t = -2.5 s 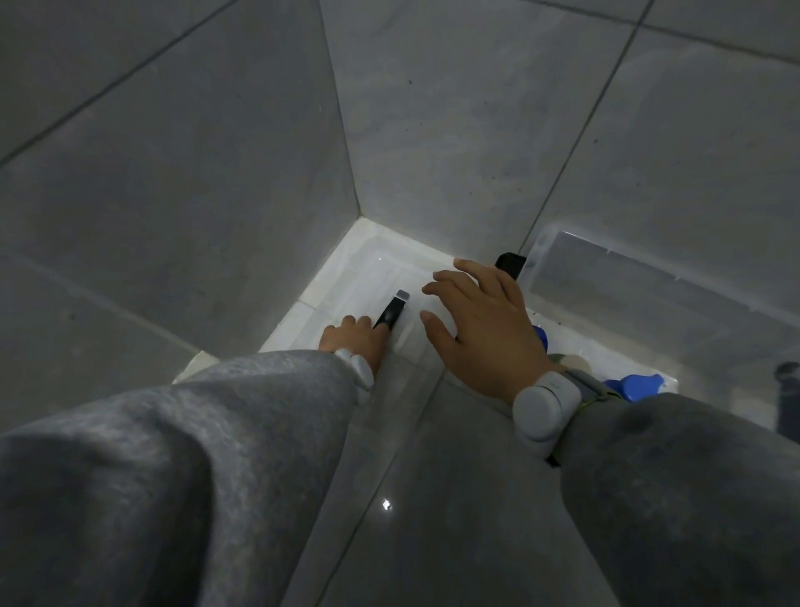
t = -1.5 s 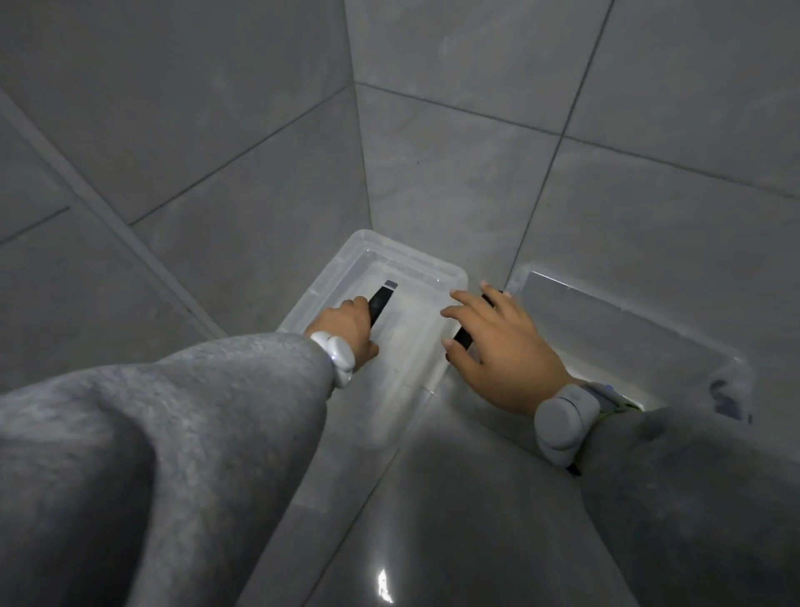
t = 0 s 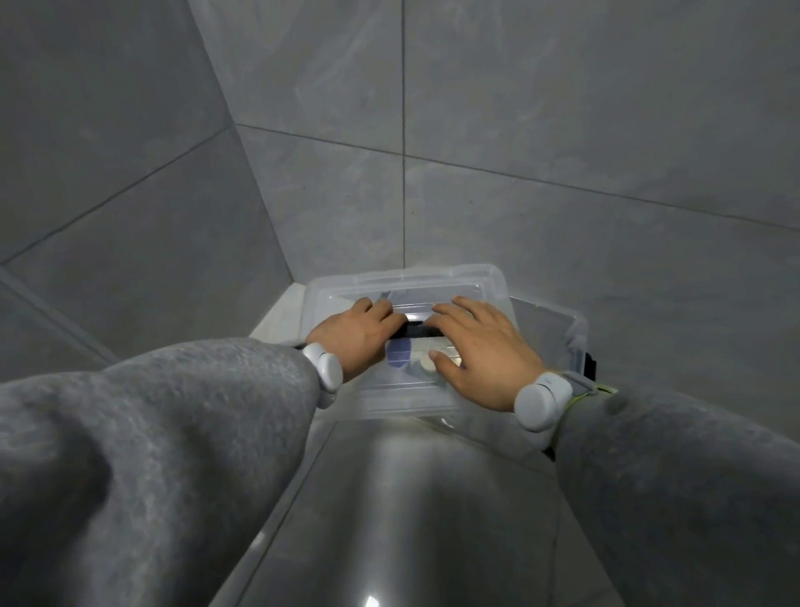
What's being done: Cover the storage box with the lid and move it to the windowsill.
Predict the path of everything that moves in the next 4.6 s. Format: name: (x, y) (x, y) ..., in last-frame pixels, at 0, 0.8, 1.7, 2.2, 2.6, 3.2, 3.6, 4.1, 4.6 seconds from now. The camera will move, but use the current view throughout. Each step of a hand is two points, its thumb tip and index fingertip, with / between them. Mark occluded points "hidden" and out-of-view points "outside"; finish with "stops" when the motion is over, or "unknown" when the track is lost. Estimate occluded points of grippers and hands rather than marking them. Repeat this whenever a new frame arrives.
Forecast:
clear plastic lid with black handle: (406, 335) (464, 341) (485, 340) (483, 341) (482, 341) (474, 341) stops
left hand: (377, 337)/(395, 318) (425, 328)/(457, 311) (452, 330)/(482, 313) (453, 332)/(475, 311) (461, 339)/(470, 306) (416, 305)/(415, 273) (408, 305)/(393, 281) (408, 301)/(386, 284) (397, 305)/(367, 296)
right hand: (433, 351)/(427, 318) (484, 342)/(482, 320) (492, 347)/(491, 330) (486, 336)/(487, 300) (487, 338)/(499, 300) (541, 338)/(552, 307) (569, 348)/(596, 331) (565, 345)/(604, 337) (567, 347)/(610, 320)

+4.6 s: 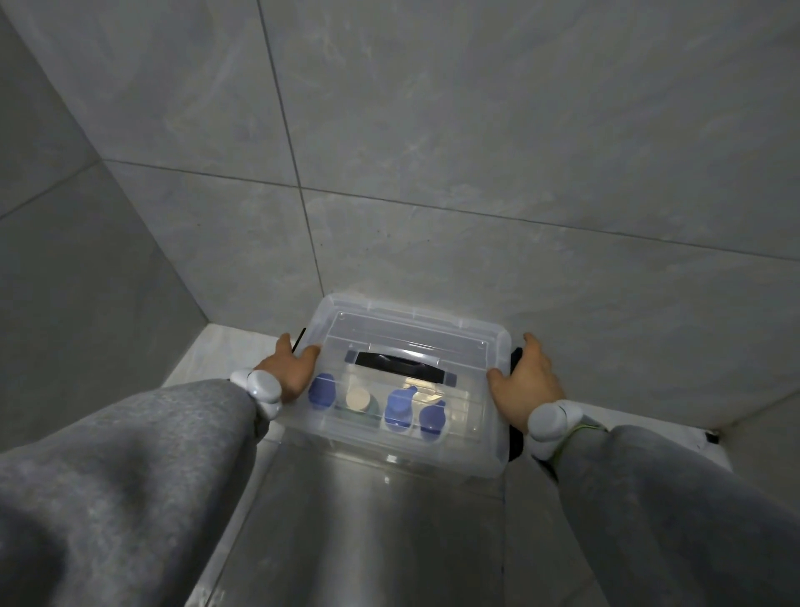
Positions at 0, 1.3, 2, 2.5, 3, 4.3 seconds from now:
clear plastic lid with black handle: (400, 374) (400, 375) (429, 245) hidden hidden hidden
clear storage box with black latches: (398, 405) (396, 407) (420, 276) hidden hidden hidden
left hand: (316, 344)/(285, 335) (308, 346)/(292, 344) (269, 210)/(245, 209) unknown
right hand: (490, 369)/(528, 336) (492, 369)/(506, 359) (598, 221)/(611, 212) unknown

